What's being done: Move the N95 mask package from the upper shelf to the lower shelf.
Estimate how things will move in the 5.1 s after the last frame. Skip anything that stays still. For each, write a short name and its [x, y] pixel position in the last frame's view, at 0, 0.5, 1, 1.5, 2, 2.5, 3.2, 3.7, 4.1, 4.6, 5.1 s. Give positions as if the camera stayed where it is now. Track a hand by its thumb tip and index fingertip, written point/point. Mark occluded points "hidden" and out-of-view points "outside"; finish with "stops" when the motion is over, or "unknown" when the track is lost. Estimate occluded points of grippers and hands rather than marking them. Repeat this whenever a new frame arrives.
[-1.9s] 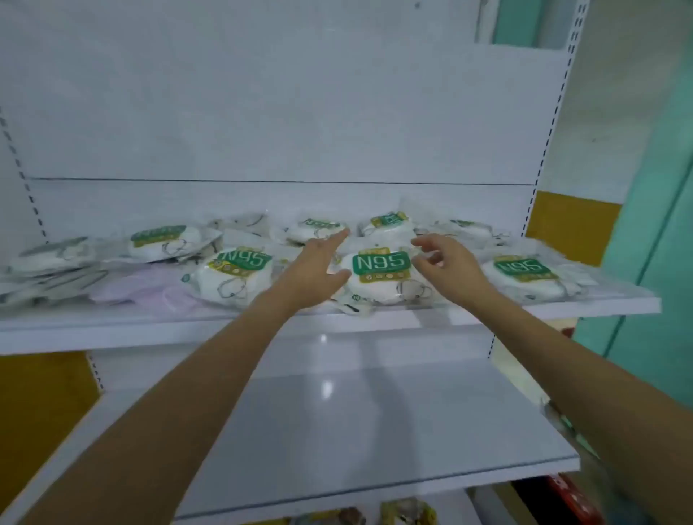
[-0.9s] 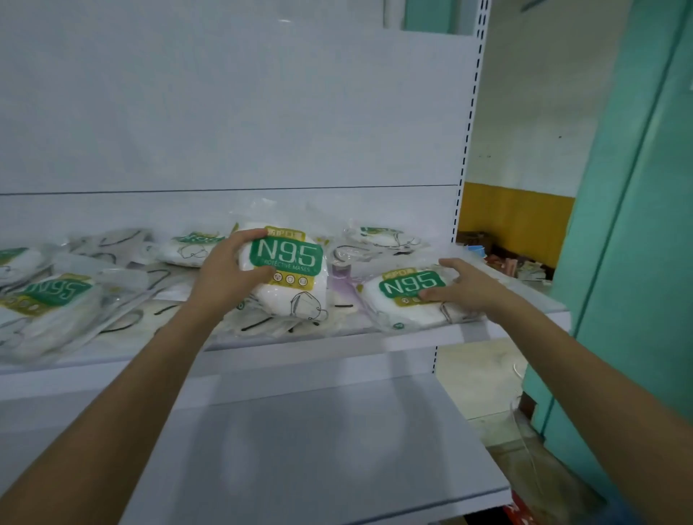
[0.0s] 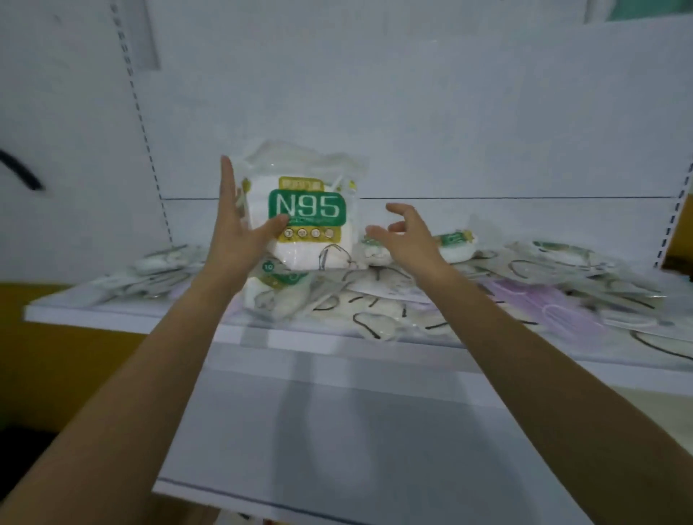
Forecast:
N95 mask package: [303, 220] [162, 253] hidden hidden hidden hidden hidden hidden hidden hidden hidden
N95 mask package: [277, 291] [280, 284] [201, 229] [33, 393] [109, 456] [190, 383] [210, 367] [206, 375] stops
left hand: [286, 219]/[233, 160] [153, 244]/[148, 219] [174, 228]/[175, 217] outside [77, 453]/[90, 464] [173, 383]/[171, 381] [197, 372]/[197, 364] [123, 406]/[130, 383] [3, 363]/[42, 337] [134, 255]/[134, 247] [157, 257]/[141, 240]
right hand: [364, 223]/[383, 204] [290, 283]/[307, 259] [236, 227]/[237, 191] [48, 395]/[86, 326] [102, 450]/[148, 443] [190, 378]/[202, 382] [197, 377]/[223, 368] [143, 417]/[167, 382] [13, 361]/[36, 342] [208, 249]/[213, 238] [241, 249]/[262, 233]

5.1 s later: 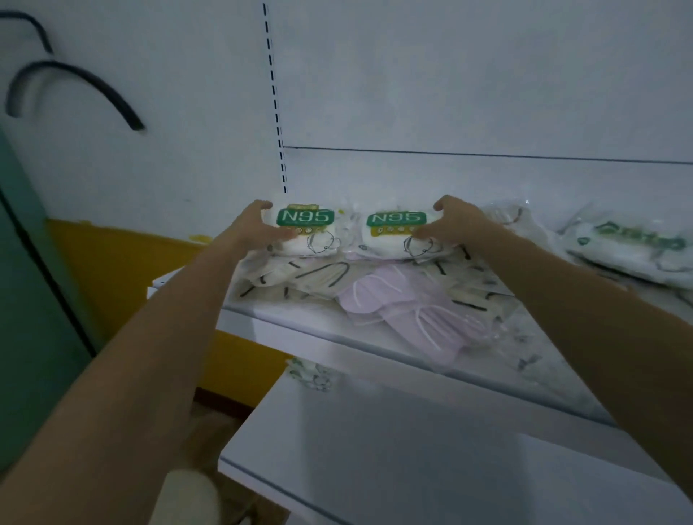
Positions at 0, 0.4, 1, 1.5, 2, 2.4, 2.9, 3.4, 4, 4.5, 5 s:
N95 mask package: [305, 228] [290, 208] hidden hidden hidden hidden hidden hidden hidden hidden hidden
N95 mask package: [398, 232] [409, 188] [411, 193] [443, 214] [541, 169] hidden hidden hidden hidden hidden hidden
N95 mask package: [633, 247] [633, 247] [633, 247] [636, 249] outside [549, 202] [202, 318] [212, 522] [289, 408] [293, 388] [270, 397]
left hand: [295, 231]/[271, 203] [282, 223]/[268, 172] [377, 190]/[351, 126] [415, 202]/[411, 151] [518, 166]/[517, 125] [542, 196]/[492, 158] [154, 339]/[86, 250] [198, 498]/[208, 458] [285, 404]/[282, 384] [289, 381]/[286, 364] [274, 390]/[268, 369]
right hand: [411, 229]/[434, 206] [435, 190]/[435, 160] [484, 194]/[493, 165] [652, 254]/[677, 265] outside [559, 217]/[616, 141] [233, 321]/[313, 240] [241, 505]/[294, 461] [301, 407]/[326, 385] [310, 392]/[328, 378] [310, 409]/[338, 393]

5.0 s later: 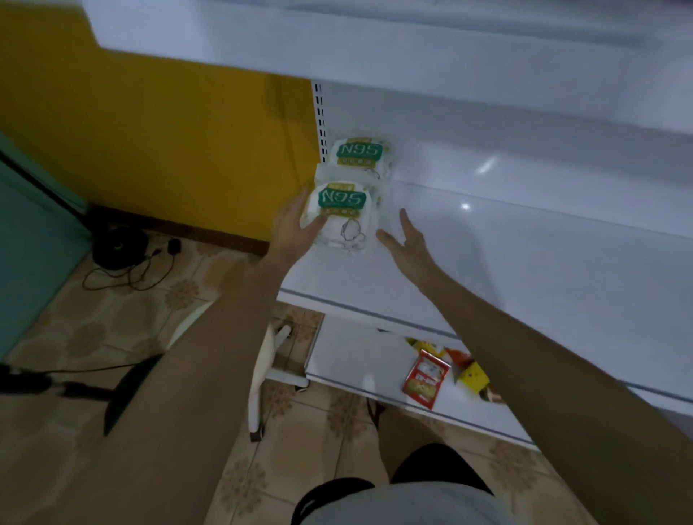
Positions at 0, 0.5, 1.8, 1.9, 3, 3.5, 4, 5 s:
N95 mask package: outside outside outside outside hidden hidden [399, 322] [316, 263]
left hand: [324, 213]/[307, 189] [446, 271]/[449, 213] outside outside outside unknown
right hand: [377, 228]/[402, 209] [505, 335]/[498, 257] unknown

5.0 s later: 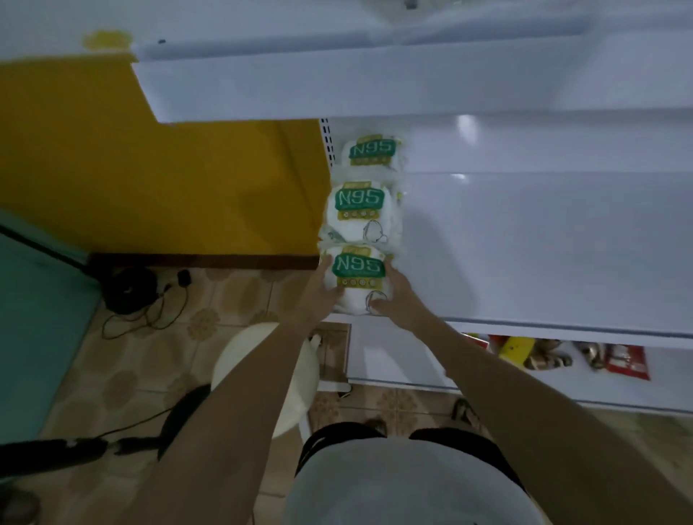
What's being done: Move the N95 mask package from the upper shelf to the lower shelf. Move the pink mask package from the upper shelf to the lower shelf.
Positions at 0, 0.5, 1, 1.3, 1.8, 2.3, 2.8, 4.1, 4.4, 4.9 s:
N95 mask package: [357, 277] [360, 282] [373, 280] stops
right hand: [371, 302]/[387, 258] [380, 296]/[398, 255] [443, 310]/[435, 256] outside unknown

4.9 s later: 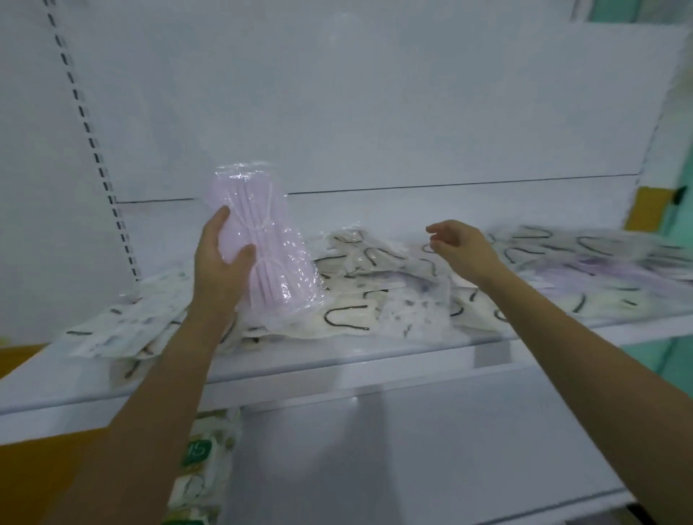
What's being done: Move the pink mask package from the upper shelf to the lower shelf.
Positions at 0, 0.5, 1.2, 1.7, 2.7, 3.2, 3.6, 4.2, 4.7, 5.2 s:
pink mask package: [263, 245] [512, 248] [534, 260] [597, 254] hidden hidden hidden hidden hidden hidden
pink mask package: [568, 279] [568, 279] [608, 272] [624, 203] [570, 259] [561, 258] [556, 242] [520, 242] [533, 248] [579, 232]
pink mask package: [623, 275] [623, 275] [623, 275] [623, 275] [623, 275] [606, 275] [620, 285] [619, 284] [632, 219] [581, 243]
left hand: [248, 247]/[226, 209] [475, 247]/[459, 213] [495, 265]/[479, 231] [565, 215]/[528, 198] [541, 236]/[549, 238] [542, 259]/[519, 223] [536, 246]/[525, 219] [506, 245]/[492, 215] [524, 248]/[501, 223] [582, 235]/[558, 217]
right hand: [433, 240]/[425, 230] [588, 258]/[588, 249] [637, 255]/[608, 244] [651, 232]/[658, 205] [574, 271]/[570, 243] [654, 289]/[642, 270] [669, 288]/[671, 306] [669, 275]/[645, 269] [661, 227]/[664, 213] [594, 265]/[605, 251]

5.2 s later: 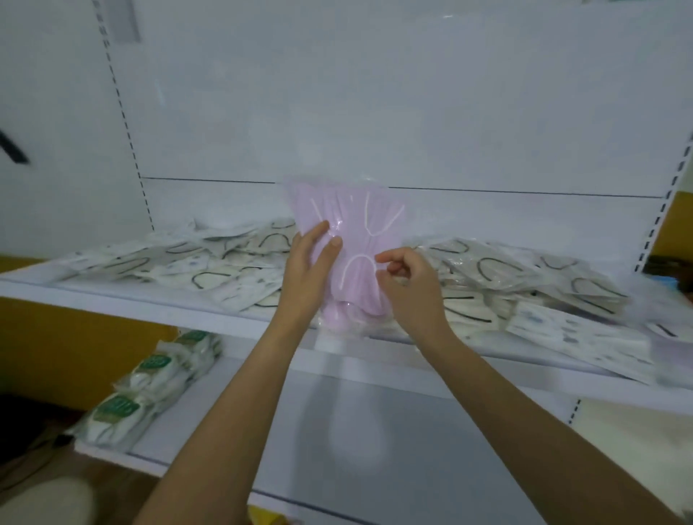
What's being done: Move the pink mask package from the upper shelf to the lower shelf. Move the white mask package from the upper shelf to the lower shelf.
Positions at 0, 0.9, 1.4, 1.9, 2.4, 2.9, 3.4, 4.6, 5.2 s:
pink mask package: [363, 249] [78, 443] [183, 389] [197, 375] [182, 375] stops
white mask package with black loops: hidden [130, 263] [130, 263] [130, 263] [130, 263] [130, 263] hidden [197, 210] [152, 190]
white mask package with black loops: hidden hidden hidden hidden hidden [204, 244] [204, 244] [288, 202] [186, 217]
left hand: [340, 238]/[332, 219] [93, 437]/[95, 401] [176, 414]/[183, 400] [194, 389]/[196, 378] [191, 392]/[194, 376] [101, 362]/[119, 348] [77, 252]/[98, 246] [186, 200]/[191, 188] [148, 205]/[155, 186]
right hand: [381, 274]/[375, 259] [122, 455]/[152, 406] [201, 411]/[215, 395] [211, 399]/[227, 380] [215, 399]/[235, 383] [108, 376]/[113, 359] [124, 257]/[100, 247] [282, 197]/[292, 178] [247, 241]/[261, 214]

